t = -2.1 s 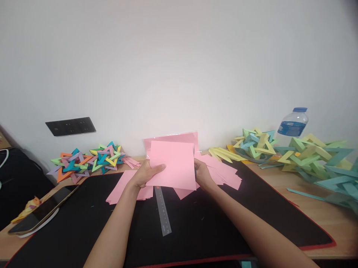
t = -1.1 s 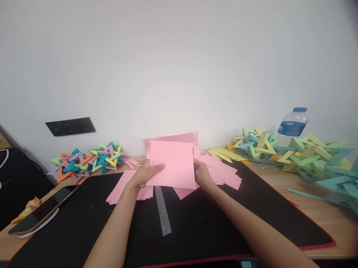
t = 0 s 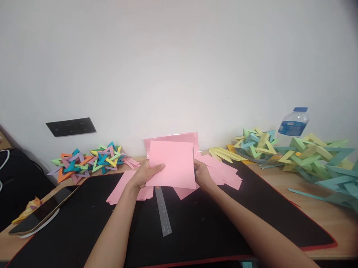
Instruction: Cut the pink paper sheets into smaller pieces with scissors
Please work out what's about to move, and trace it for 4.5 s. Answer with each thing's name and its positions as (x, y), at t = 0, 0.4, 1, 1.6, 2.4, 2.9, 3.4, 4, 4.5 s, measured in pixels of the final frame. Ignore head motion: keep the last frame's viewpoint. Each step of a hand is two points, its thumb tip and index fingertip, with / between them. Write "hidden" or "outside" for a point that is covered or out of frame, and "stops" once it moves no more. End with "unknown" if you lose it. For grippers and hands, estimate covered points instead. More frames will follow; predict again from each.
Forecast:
black-handled scissors: (195, 167) (195, 167) (197, 163) (196, 169) (204, 157) (209, 150) (200, 158) (196, 161) (202, 157)
square pink paper sheet: (172, 164) (172, 164) (161, 152) (129, 162) (130, 174) stops
square pink paper sheet: (183, 193) (183, 193) (183, 193) (183, 193) (175, 161) (177, 166) (169, 148) (171, 175) (169, 162)
left hand: (167, 166)/(166, 166) (167, 166)/(166, 165) (155, 155)/(155, 152) (137, 160)/(138, 159) (149, 159)/(149, 158) (163, 162)/(162, 159) (156, 158)/(150, 157) (158, 154)/(158, 153) (163, 160)/(163, 153)
right hand: (185, 171)/(183, 167) (186, 170)/(183, 167) (188, 164)/(190, 162) (197, 173)/(197, 167) (195, 158)/(200, 155) (196, 156)/(203, 152) (193, 153)/(192, 156) (186, 166)/(188, 159) (193, 155)/(193, 155)

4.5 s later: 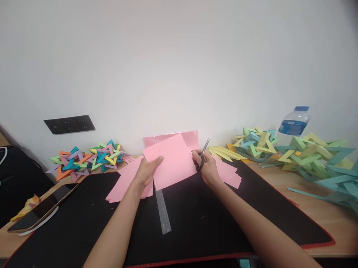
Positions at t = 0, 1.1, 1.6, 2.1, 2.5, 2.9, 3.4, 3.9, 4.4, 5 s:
black-handled scissors: (202, 156) (189, 159) (188, 158) (188, 159) (188, 159) (188, 159) (197, 160) (205, 160) (197, 163) (204, 159)
square pink paper sheet: (130, 172) (130, 172) (130, 172) (130, 172) (130, 172) (130, 172) (130, 172) (132, 172) (132, 173) (128, 184)
square pink paper sheet: (169, 161) (168, 163) (168, 163) (168, 164) (168, 164) (168, 164) (165, 163) (182, 152) (176, 169) (178, 172)
left hand: (163, 158)/(163, 151) (161, 160)/(162, 155) (161, 160)/(162, 156) (161, 160)/(162, 155) (162, 159)/(162, 155) (162, 159)/(161, 154) (160, 159)/(159, 155) (149, 173)/(148, 159) (141, 167)/(145, 162) (161, 163)/(168, 157)
right hand: (193, 153)/(193, 154) (181, 175)/(178, 169) (180, 176)/(177, 170) (180, 176)/(178, 171) (180, 176)/(178, 172) (180, 174)/(177, 171) (187, 158)/(189, 163) (196, 157)/(199, 156) (190, 166)/(191, 162) (193, 157)/(197, 156)

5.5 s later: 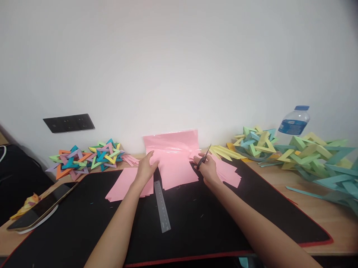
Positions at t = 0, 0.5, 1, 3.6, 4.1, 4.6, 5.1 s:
black-handled scissors: (204, 158) (200, 160) (198, 161) (200, 156) (197, 157) (195, 164) (195, 177)
square pink paper sheet: (179, 170) (178, 171) (200, 186) stops
long creased pink paper sheet: hidden hidden hidden (173, 169) (169, 172) (158, 172) (158, 176)
left hand: (159, 162)/(156, 153) (155, 175)/(151, 165) unknown
right hand: (193, 156)/(198, 155) (189, 161)/(194, 157) (187, 162)/(193, 158) (188, 159)/(193, 150) (186, 159)/(188, 155) (189, 167)/(183, 164) (195, 190)/(184, 183)

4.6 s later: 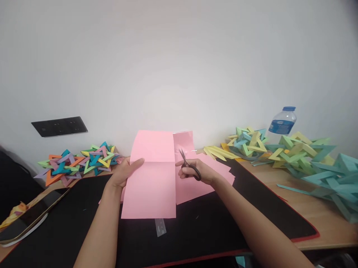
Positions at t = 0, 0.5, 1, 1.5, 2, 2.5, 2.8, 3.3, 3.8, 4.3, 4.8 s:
black-handled scissors: (189, 166) (189, 179) (188, 178) (188, 168) (188, 172) (189, 178) stops
long creased pink paper sheet: (152, 175) (152, 179) (149, 182) (150, 175) (155, 182) (150, 182) (152, 187) stops
left hand: (147, 161)/(147, 161) (148, 165)/(148, 166) (144, 163)/(146, 162) (145, 161)/(148, 159) (150, 163)/(152, 160) (150, 165)/(152, 162) stops
right hand: (182, 169)/(178, 166) (189, 192)/(179, 186) (188, 190)/(179, 184) (184, 174)/(179, 173) (183, 180)/(179, 177) (188, 189)/(179, 185) (190, 192)/(179, 186) (191, 194)/(181, 188) stops

